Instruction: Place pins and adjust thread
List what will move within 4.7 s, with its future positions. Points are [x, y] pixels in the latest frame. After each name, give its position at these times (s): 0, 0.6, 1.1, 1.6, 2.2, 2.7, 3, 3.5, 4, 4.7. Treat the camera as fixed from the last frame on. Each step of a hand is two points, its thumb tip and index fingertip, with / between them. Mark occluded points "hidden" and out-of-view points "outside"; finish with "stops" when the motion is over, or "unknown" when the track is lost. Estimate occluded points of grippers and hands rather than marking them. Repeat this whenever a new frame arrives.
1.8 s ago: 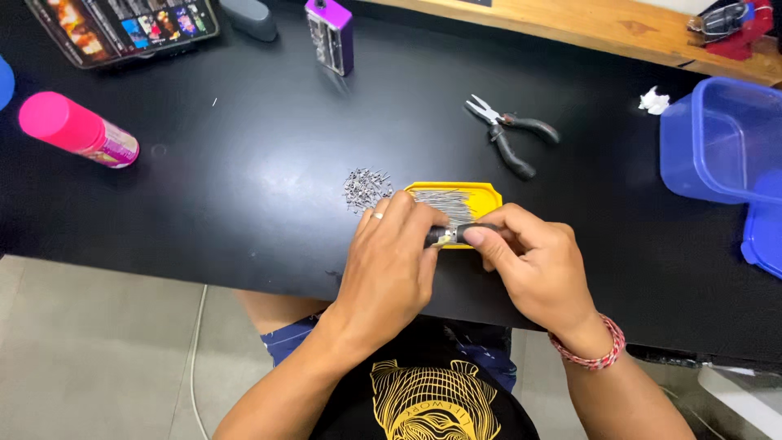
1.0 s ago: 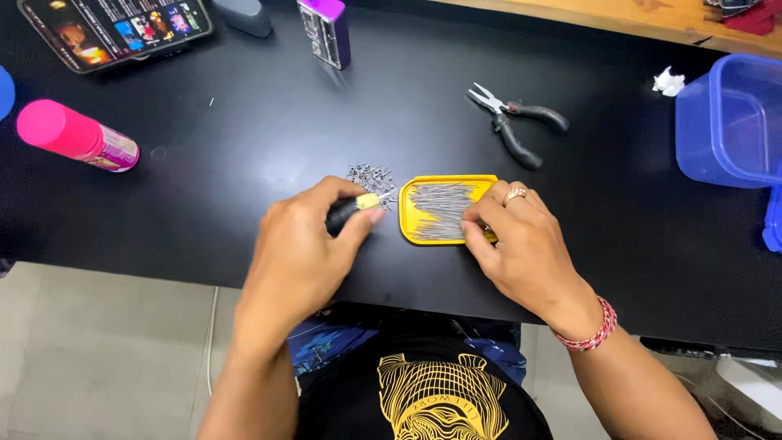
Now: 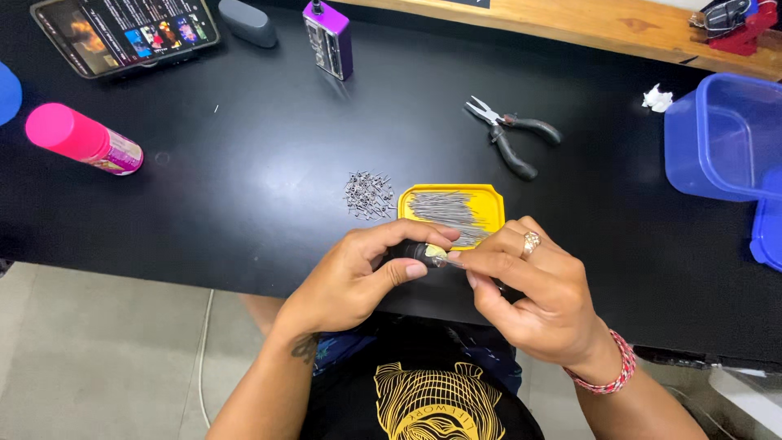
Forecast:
black coiling tool with yellow tip: [417, 253] [402, 245] [425, 254] [430, 250] [429, 240] [433, 239] [399, 231] [351, 216] [425, 249] [428, 250]
black cylindrical winding tool: [503, 285] [474, 245] [467, 248] [459, 244] [463, 237] [473, 235] [532, 205] [482, 237] [509, 264] [511, 273]
thin metal pin: [447, 259] [436, 248] [446, 266] [443, 261] [441, 237] [448, 234] hidden hidden hidden hidden
left hand: [425, 264]/[450, 245] [423, 254]/[430, 232] [430, 263]/[441, 247] [415, 253]/[448, 238] [410, 249]/[440, 227] [418, 246]/[440, 229] [422, 241]/[422, 214] [366, 221]/[354, 208] [432, 260]/[452, 234] [441, 266]/[456, 241]
right hand: [474, 267]/[455, 264] [478, 264]/[465, 242] [467, 259]/[467, 238] [480, 231]/[485, 283] [468, 245]/[467, 234] [464, 236]/[463, 224] [518, 220]/[528, 194] [465, 227]/[470, 229] [474, 250]/[478, 251] [465, 267]/[459, 260]

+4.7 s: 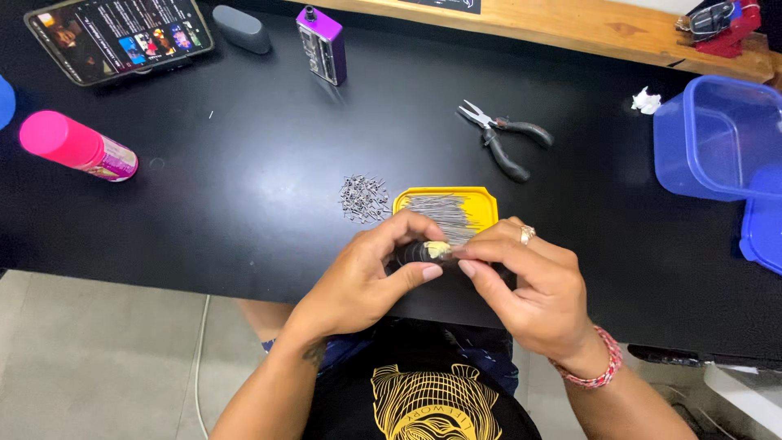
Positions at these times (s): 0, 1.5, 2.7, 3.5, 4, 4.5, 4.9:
black coiling tool with yellow tip: [422, 252] [433, 256] [428, 239] [347, 213] [412, 247] [422, 252] [407, 250]
black cylindrical winding tool: [503, 274] [468, 251] [474, 235] [478, 238] [496, 263] [495, 281] [476, 265]
thin metal pin: [450, 255] [444, 267] [448, 235] hidden hidden hidden hidden
left hand: [435, 268]/[449, 243] [424, 258]/[458, 232] [423, 246]/[439, 224] [366, 219]/[354, 206] [420, 260]/[438, 230] [428, 264]/[450, 240] [427, 257]/[438, 237]
right hand: [458, 268]/[452, 261] [476, 228]/[479, 289] [471, 232]/[468, 236] [459, 229]/[465, 230] [469, 245]/[473, 251] [459, 262]/[462, 267] [451, 252]/[450, 251]

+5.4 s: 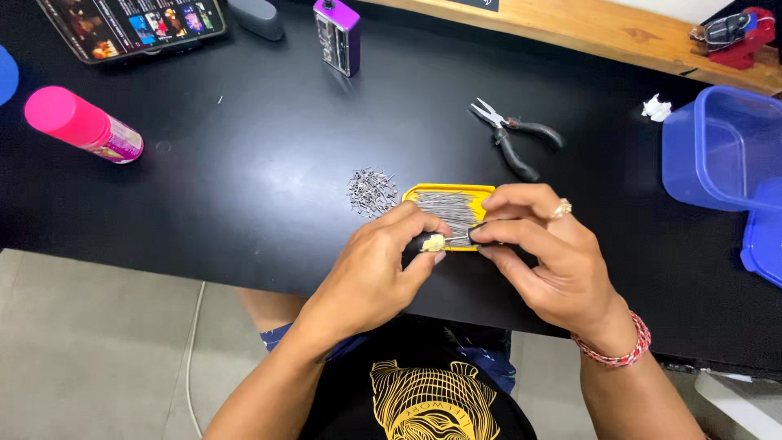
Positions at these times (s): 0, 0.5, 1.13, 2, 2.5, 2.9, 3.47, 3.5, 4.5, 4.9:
black coiling tool with yellow tip: [423, 246] [432, 253] [438, 240] [442, 235] [400, 216] [364, 210] [427, 244] [428, 245] [416, 242] [420, 246]
black cylindrical winding tool: [487, 232] [476, 248] [472, 237] [477, 232] [548, 215] [490, 234] [511, 269] [510, 269] [482, 230] [488, 232]
thin metal pin: hidden hidden hidden hidden hidden hidden [462, 256] [463, 257] [443, 243] [449, 249]
left hand: [435, 255]/[445, 238] [435, 263]/[446, 246] [427, 250]/[447, 230] [424, 244]/[457, 219] [430, 229]/[422, 205] [385, 218]/[371, 200] [433, 256]/[455, 233] [434, 257]/[457, 236] [428, 249]/[441, 228] [434, 256]/[446, 234]
right hand: [485, 243]/[475, 238] [469, 265]/[474, 235] [466, 251]/[473, 233] [469, 246]/[475, 223] [516, 214]/[523, 213] [470, 227]/[475, 229] [479, 254]/[482, 263] [479, 256]/[480, 266] [484, 241]/[480, 217] [487, 241]/[470, 244]

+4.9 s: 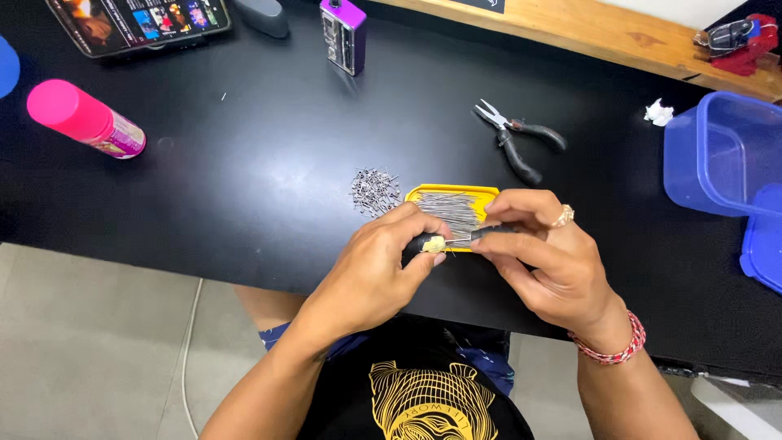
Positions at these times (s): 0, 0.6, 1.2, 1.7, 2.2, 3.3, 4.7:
black coiling tool with yellow tip: [423, 246] [436, 247] [440, 241] [446, 242] [436, 236] [430, 247] [430, 247]
black cylindrical winding tool: [491, 233] [476, 244] [470, 239] [473, 241] [496, 230] [515, 276] [476, 237]
thin metal pin: [452, 249] [456, 255] [452, 239] [456, 246] [467, 232] hidden hidden
left hand: [437, 256]/[449, 234] [436, 259]/[447, 237] [431, 249]/[442, 232] [431, 253]/[462, 217] [444, 247]/[448, 218] [437, 260]/[456, 234] [440, 256]/[449, 239]
right hand: [490, 242]/[474, 245] [474, 261]/[475, 233] [466, 247]/[472, 227] [487, 231]/[490, 261] [488, 238]/[486, 218] [482, 255]/[485, 262] [483, 245]/[469, 257]

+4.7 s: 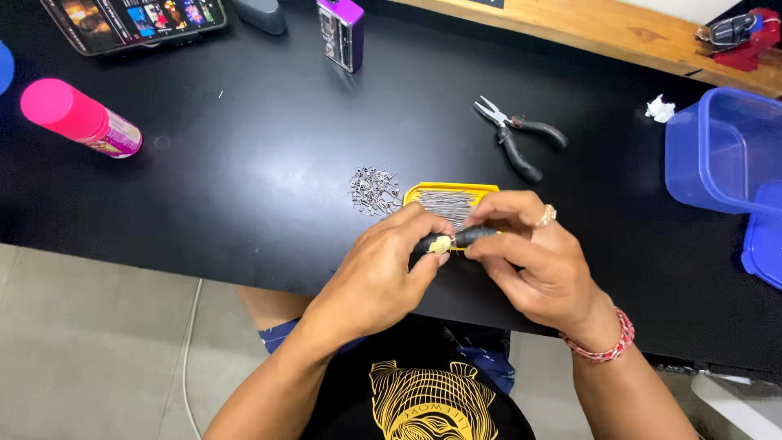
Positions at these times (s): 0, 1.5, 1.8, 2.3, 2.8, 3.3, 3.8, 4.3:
black coiling tool with yellow tip: [430, 246] [446, 243] [437, 234] [355, 200] [379, 220] [432, 250] [419, 249] [420, 245]
black cylindrical winding tool: [477, 236] [471, 238] [480, 230] [516, 234] [500, 233] [509, 283] [495, 280] [486, 238]
thin metal pin: [455, 247] [456, 239] [454, 231] hidden hidden hidden hidden hidden
thin metal pin: hidden hidden hidden hidden hidden [466, 259] [451, 249] [450, 246]
left hand: [440, 255]/[449, 237] [435, 245]/[473, 221] [431, 239]/[449, 220] [383, 211]/[368, 194] [404, 237]/[393, 197] [438, 262]/[459, 239] [447, 262]/[448, 231] [430, 254]/[444, 236]
right hand: [483, 244]/[469, 256] [492, 221]/[498, 271] [473, 231]/[473, 234] [491, 228]/[488, 229] [483, 224]/[484, 226] [478, 261]/[483, 269] [459, 260]/[451, 255] [485, 248]/[479, 232]

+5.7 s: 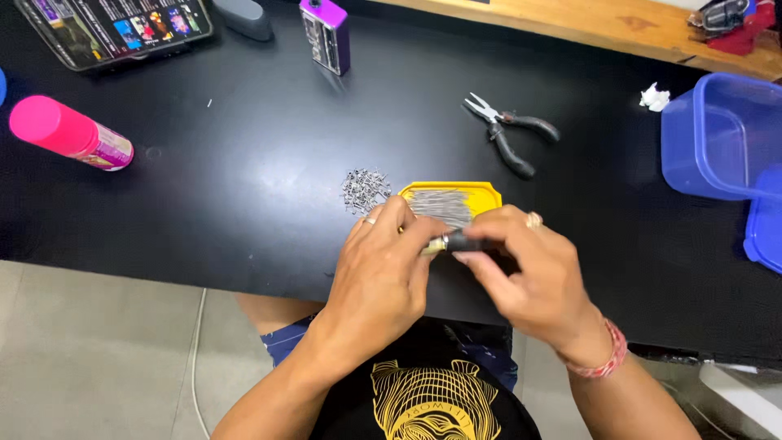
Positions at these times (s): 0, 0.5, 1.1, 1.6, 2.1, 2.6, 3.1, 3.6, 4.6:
black coiling tool with yellow tip: [434, 244] [428, 239] [433, 238] [325, 215] [382, 230] [413, 241] [417, 244] [402, 241] [431, 248]
black cylindrical winding tool: [470, 242] [469, 235] [486, 233] [490, 231] [489, 233] [511, 258] [506, 281] [476, 240] [466, 245]
thin metal pin: hidden hidden hidden hidden hidden [457, 249] [446, 249] [435, 246] [442, 259]
left hand: [422, 253]/[447, 233] [427, 250]/[441, 231] [431, 248]/[438, 226] [348, 228]/[315, 217] [406, 243]/[400, 210] [420, 250]/[436, 225] [427, 258]/[445, 235] [413, 250]/[428, 229] [415, 251]/[449, 233]
right hand: [469, 251]/[471, 241] [462, 252]/[468, 229] [480, 240]/[480, 237] [478, 225]/[476, 224] [469, 226]/[474, 225] [481, 246]/[489, 252] [467, 267]/[451, 258] [470, 259]/[461, 235] [472, 223]/[474, 287]

